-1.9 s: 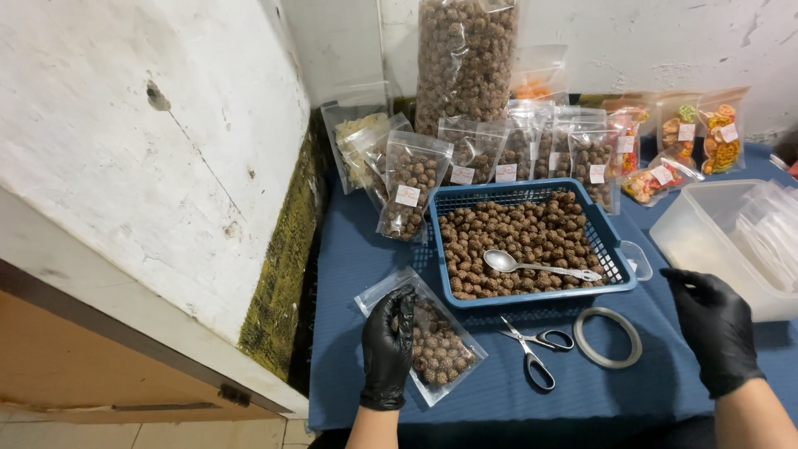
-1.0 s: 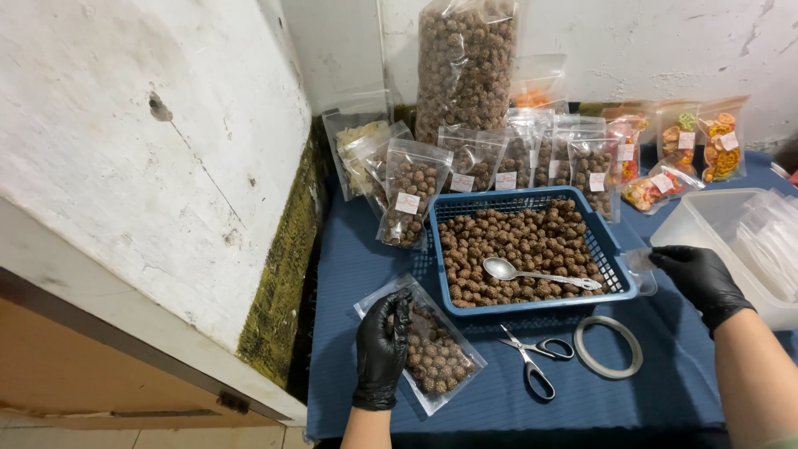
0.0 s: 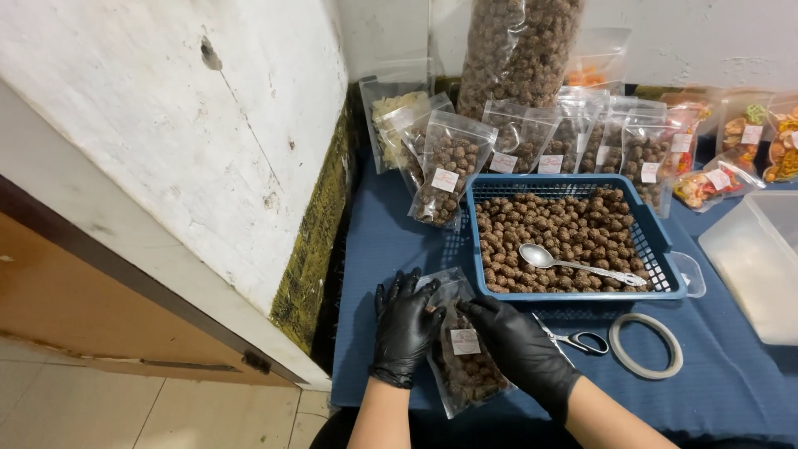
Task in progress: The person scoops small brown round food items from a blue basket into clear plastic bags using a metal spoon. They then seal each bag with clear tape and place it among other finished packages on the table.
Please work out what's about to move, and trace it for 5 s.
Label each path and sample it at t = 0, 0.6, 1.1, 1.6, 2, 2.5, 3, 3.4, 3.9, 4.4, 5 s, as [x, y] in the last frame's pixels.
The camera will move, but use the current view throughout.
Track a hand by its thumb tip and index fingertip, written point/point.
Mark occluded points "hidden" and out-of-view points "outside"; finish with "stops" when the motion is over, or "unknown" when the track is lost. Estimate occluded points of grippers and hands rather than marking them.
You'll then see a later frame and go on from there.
roll of clear tape: [645, 345] [645, 345] [645, 345] [645, 345] [662, 364] [575, 349] [556, 342] [555, 343] [551, 345] stops
left hand: [443, 306]/[439, 282] [452, 318]/[441, 280] [452, 313]/[440, 278] [436, 289]/[435, 275] [435, 293]/[439, 281] [517, 346]/[520, 320] [526, 353]/[522, 329] [448, 300]/[475, 328] [449, 304]/[446, 348] [445, 299]/[476, 321] [444, 301]/[465, 333]
right hand: [483, 332]/[456, 303] [460, 405]/[456, 346] [460, 404]/[458, 343] [664, 348]/[684, 328] [683, 357]/[687, 352] [596, 338]/[593, 330] [597, 326]/[571, 330] [595, 334]/[580, 337] [590, 336]/[575, 347] [591, 341]/[586, 320] [589, 345]/[583, 325]

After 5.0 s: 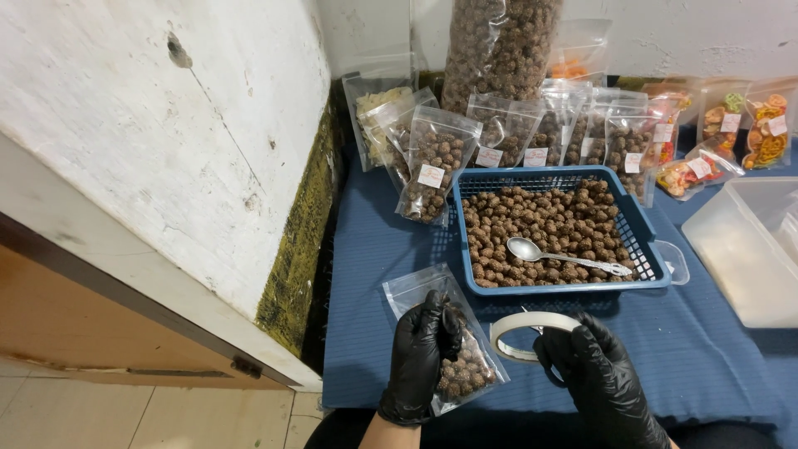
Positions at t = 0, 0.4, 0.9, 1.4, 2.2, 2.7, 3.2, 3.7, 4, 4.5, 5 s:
roll of clear tape: [535, 338] [534, 339] [530, 334] [526, 337] [513, 332] [490, 319] [505, 324] [501, 322] [489, 317] [480, 319] [479, 319]
left hand: [432, 295]/[454, 326] [459, 307]/[461, 309] [451, 313]/[467, 302] [477, 332]/[476, 310] [466, 323]/[463, 322] [423, 327]/[420, 333] [456, 351]/[458, 329] [443, 340]/[435, 306] [423, 331]/[425, 327] [422, 335]/[417, 344] [424, 334]/[420, 344]
right hand: [577, 334]/[570, 313] [576, 334]/[567, 324] [557, 340]/[544, 332] [551, 344]/[537, 348] [532, 338]/[528, 349] [480, 321]/[477, 320] [490, 331]/[498, 332] [488, 329]/[489, 324] [475, 328]/[468, 312] [461, 331]/[462, 317] [462, 330]/[460, 317]

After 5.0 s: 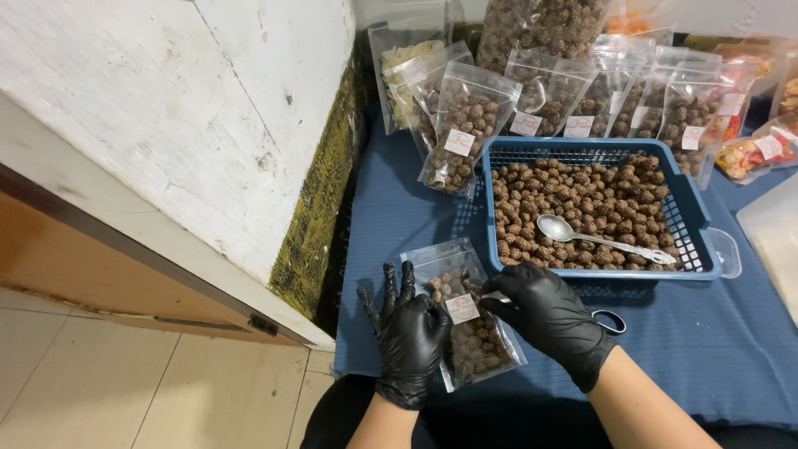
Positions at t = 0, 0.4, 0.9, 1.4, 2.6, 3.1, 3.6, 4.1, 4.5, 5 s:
clear zip bag of brown balls: [461, 313] [461, 313] [460, 312] [461, 310] [456, 309] [456, 308] [459, 311] [460, 310] [472, 327] [472, 338]
roll of clear tape: [501, 298] [497, 299] hidden hidden [528, 293] [528, 293] [535, 286] [507, 296] [511, 307] [517, 301]
left hand: [442, 309]/[437, 318] [444, 309]/[436, 304] [443, 312]/[437, 301] [442, 303]/[437, 285] [431, 300]/[424, 280] [426, 297]/[414, 284] [477, 321]/[479, 297] [467, 321]/[481, 297] [484, 328]/[486, 315] [511, 316]/[504, 287]
right hand: [483, 308]/[482, 294] [481, 306]/[480, 292] [474, 310]/[472, 297] [499, 305]/[475, 294] [471, 334]/[445, 309] [479, 337]/[441, 304] [500, 305]/[465, 269] [528, 298]/[515, 278] [536, 305]/[514, 287] [533, 303]/[522, 273]

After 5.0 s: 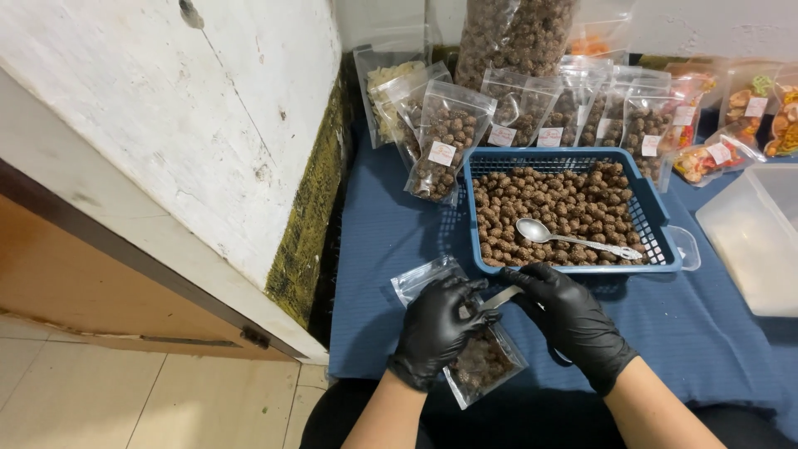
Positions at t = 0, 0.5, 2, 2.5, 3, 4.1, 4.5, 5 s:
roll of clear tape: [500, 298] [503, 291] [503, 292] [509, 292] [506, 289] [508, 289] [507, 286] [490, 275]
black-handled metal scissors: hidden [566, 320] [505, 339] [507, 336] [520, 344] [512, 337] [539, 330] [556, 327]
left hand: [495, 310]/[487, 285] [490, 300]/[483, 293] [471, 307]/[480, 282] [482, 306]/[484, 294] [477, 304]/[478, 289] [478, 304]/[481, 289] [481, 303]/[483, 293] [469, 296]/[466, 287]
right hand: [515, 298]/[503, 271] [569, 348]/[589, 330] [503, 364]/[517, 358] [501, 358]/[516, 353] [519, 366]/[538, 360] [511, 354]/[520, 350] [534, 341]/[545, 334] [484, 342]/[476, 303]

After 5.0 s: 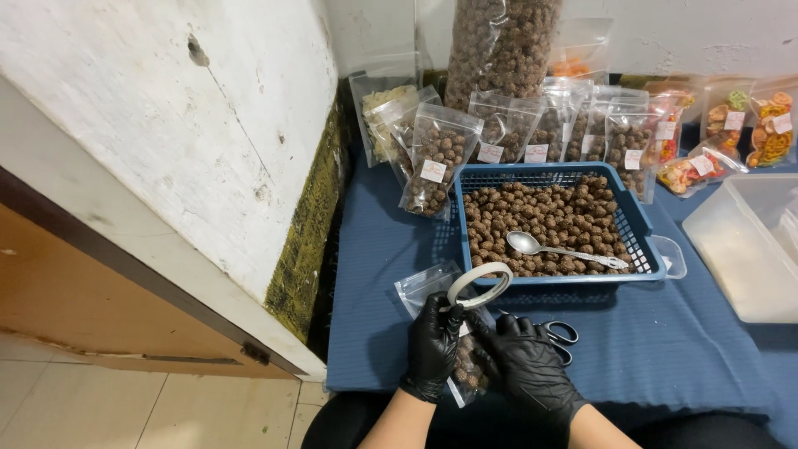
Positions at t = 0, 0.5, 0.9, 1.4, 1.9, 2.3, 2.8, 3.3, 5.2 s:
roll of clear tape: [480, 286] [483, 297] [488, 313] [487, 333] [491, 337] [495, 341] [494, 340] [497, 344] [632, 330]
left hand: [460, 307]/[457, 298] [469, 309]/[467, 309] [496, 354]/[471, 275] [505, 367]/[493, 293] [504, 368]/[495, 295] [503, 379]/[497, 298] [506, 369]/[499, 300] [510, 375]/[502, 308] [527, 345]/[527, 338]
right hand: [476, 352]/[468, 314] [520, 336]/[513, 301] [503, 344]/[495, 327] [528, 337]/[536, 311] [530, 333]/[533, 316] [529, 334]/[531, 318] [536, 338]/[537, 315] [534, 335]/[535, 328] unknown

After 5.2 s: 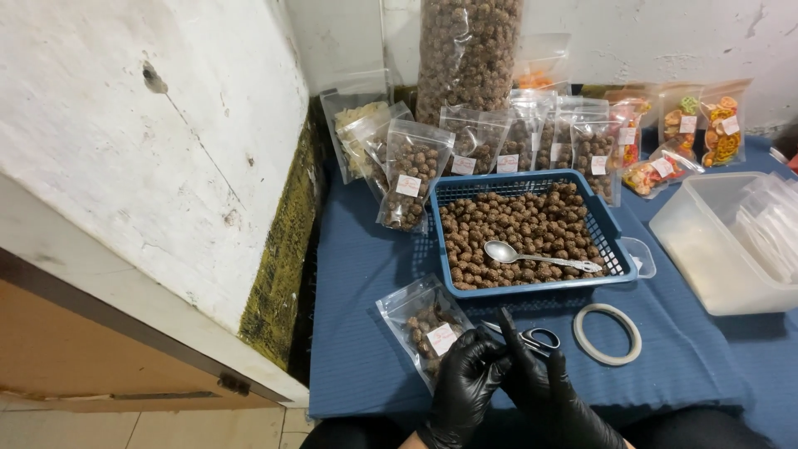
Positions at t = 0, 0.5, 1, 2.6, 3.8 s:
left hand: [508, 356]/[508, 349] [506, 357]/[507, 333] [519, 365]/[516, 362] [477, 333]/[477, 294] [372, 308]/[377, 290]

